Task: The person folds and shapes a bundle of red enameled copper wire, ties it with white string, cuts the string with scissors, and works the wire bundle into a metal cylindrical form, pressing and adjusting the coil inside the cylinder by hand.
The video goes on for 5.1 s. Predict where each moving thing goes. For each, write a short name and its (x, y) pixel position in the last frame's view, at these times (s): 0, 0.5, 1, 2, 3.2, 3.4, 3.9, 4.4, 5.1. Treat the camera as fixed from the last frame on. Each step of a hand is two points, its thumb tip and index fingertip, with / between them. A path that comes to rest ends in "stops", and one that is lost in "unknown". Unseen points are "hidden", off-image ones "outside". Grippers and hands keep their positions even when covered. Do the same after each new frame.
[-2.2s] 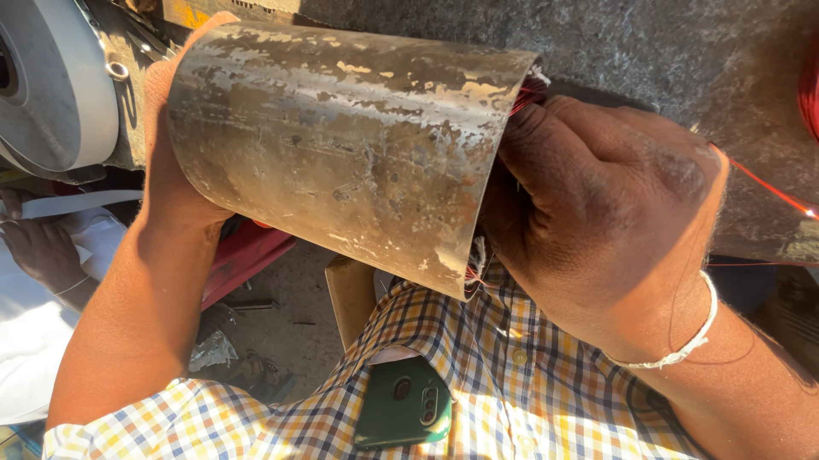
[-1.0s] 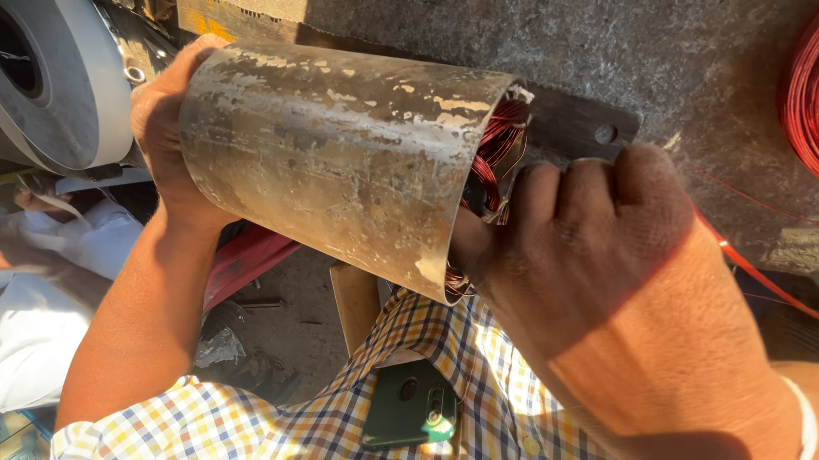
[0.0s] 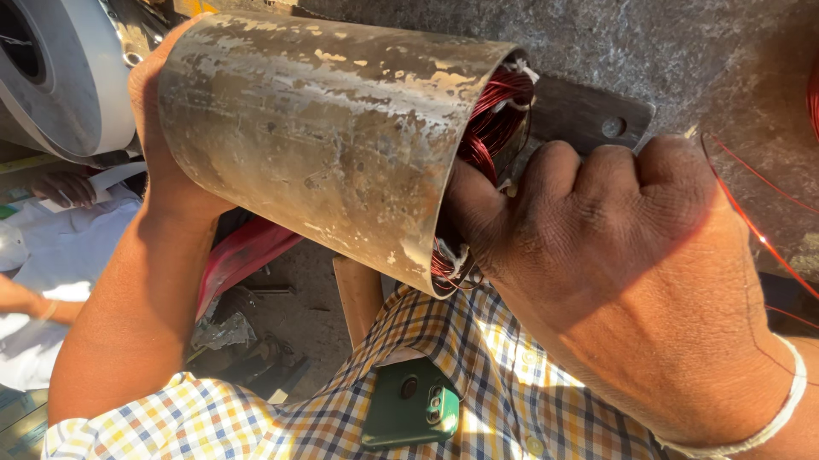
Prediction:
worn metal cylinder: (333, 141) (333, 142) (325, 148) (341, 132) (318, 149) (311, 148) (311, 150) (326, 147) (321, 154)
red copper wire bundle tied with white string: (493, 125) (493, 128) (497, 134) (477, 158) (499, 95) (495, 96) (499, 93) (488, 157) (503, 140)
left hand: (277, 101)/(262, 50) (301, 145)/(278, 78) (286, 149)/(268, 76) (259, 90)/(273, 65) (247, 93)/(237, 70) (189, 84)/(210, 66) (218, 93)/(240, 68) (193, 103)/(233, 70) (257, 160)/(259, 85)
right hand: (524, 208)/(520, 166) (511, 184)/(528, 167) (534, 236)/(491, 159) (490, 223)/(458, 129) (444, 160)/(448, 148) (450, 154)/(462, 142) (467, 175)/(481, 167) (498, 248)/(440, 176) (512, 255)/(498, 212)

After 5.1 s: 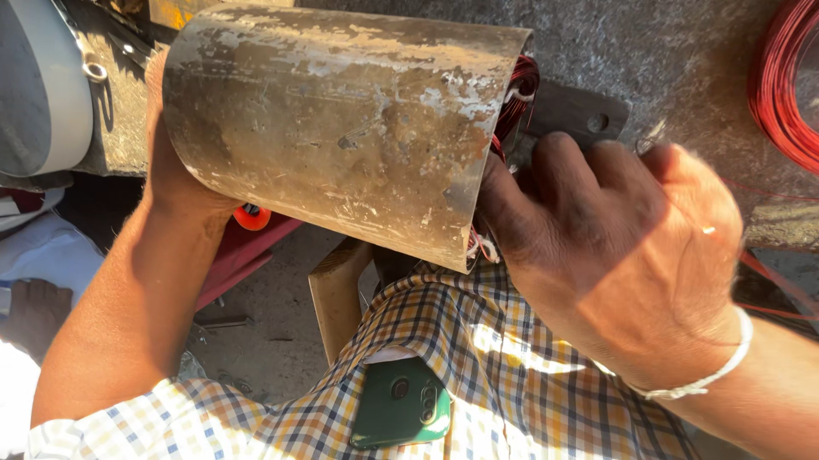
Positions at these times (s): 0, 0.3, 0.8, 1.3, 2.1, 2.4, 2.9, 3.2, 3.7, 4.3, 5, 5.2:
worn metal cylinder: (346, 125) (344, 120) (339, 127) (337, 130) (346, 122) (340, 120) (336, 125) (336, 113) (341, 126) (330, 119) stops
red copper wire bundle tied with white string: (514, 109) (516, 102) (510, 109) (513, 111) (519, 101) (513, 118) (517, 72) (521, 60) (512, 73) (509, 61) (510, 66) (507, 68)
left hand: (275, 135)/(276, 63) (278, 98)/(279, 59) (207, 86)/(238, 51) (210, 86)/(234, 47) (275, 87)/(266, 50) (271, 81)/(255, 67) (232, 58)/(249, 51) (315, 128)/(291, 48) (308, 96)/(273, 53) (261, 68)/(249, 32) (280, 82)/(264, 52) (251, 70)/(245, 27)
right hand: (523, 214)/(513, 173) (544, 220)/(505, 141) (559, 192)/(504, 133) (536, 196)/(530, 170) (514, 192)/(463, 101) (482, 143)/(500, 98) (471, 139)/(477, 123) (485, 148)/(459, 105) (481, 139)/(472, 103) (470, 117)/(471, 84) (474, 114)/(478, 95) (467, 122)/(478, 92)

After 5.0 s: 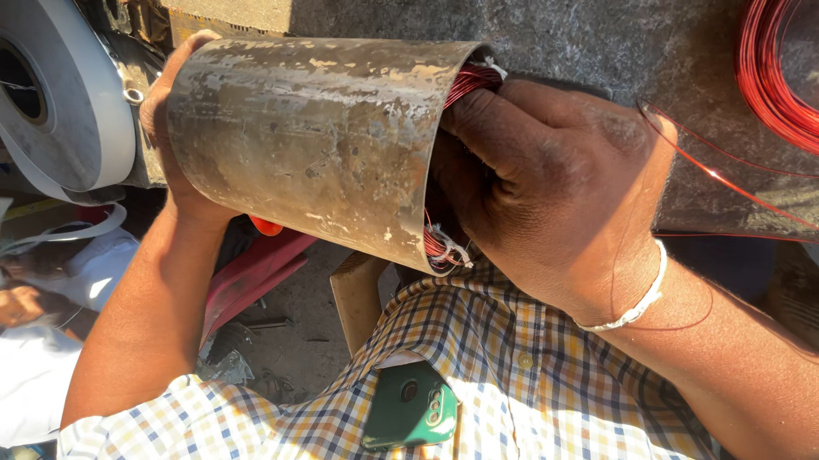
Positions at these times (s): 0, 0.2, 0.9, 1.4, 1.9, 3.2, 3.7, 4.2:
worn metal cylinder: (315, 146) (310, 145) (315, 141) (314, 141) (333, 136) stops
red copper wire bundle tied with white string: (471, 84) (470, 86) (476, 82) (477, 77) (509, 75) (489, 114) (488, 113) (497, 116)
left hand: (275, 107)/(261, 79) (248, 97)/(244, 57) (231, 59)/(245, 62) (234, 61)/(241, 60) (262, 110)/(245, 72) (266, 100)/(250, 65) (302, 119)/(253, 73) (257, 64)/(255, 61)
right hand: (441, 132)/(440, 115) (437, 140)/(439, 112) (456, 179)/(450, 117) (427, 160)/(377, 77) (531, 207)/(558, 197) (518, 210)/(535, 213) (516, 226)/(458, 150) (550, 223)/(508, 152)

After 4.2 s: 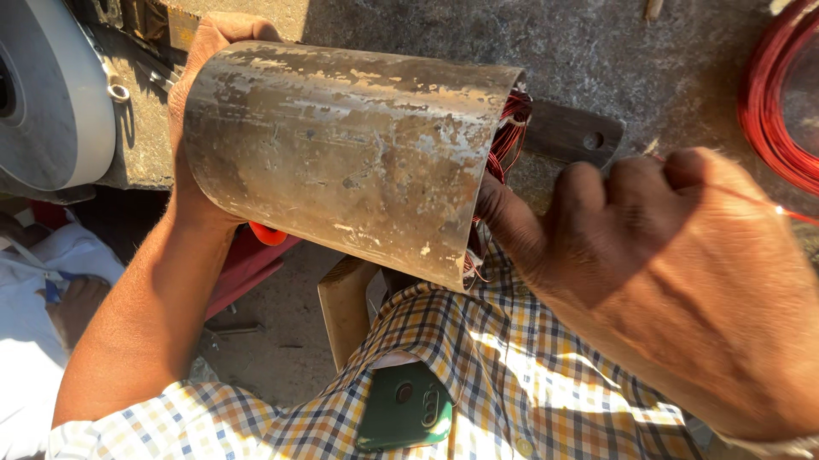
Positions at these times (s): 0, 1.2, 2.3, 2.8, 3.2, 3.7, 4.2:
red copper wire bundle tied with white string: (507, 138) (508, 132) (515, 135) (527, 125) (508, 120) stops
left hand: (274, 74)/(271, 71) (244, 85)/(268, 67) (281, 111)/(287, 86) (296, 110)/(286, 62) (303, 122)/(286, 67) (320, 130)/(304, 87) (331, 135)/(312, 76)
right hand: (554, 240)/(516, 172) (523, 201)/(552, 210) (530, 210)/(547, 212) (535, 230)/(532, 220) (488, 189)/(502, 173) (481, 194)/(455, 154) (477, 204)/(476, 148)

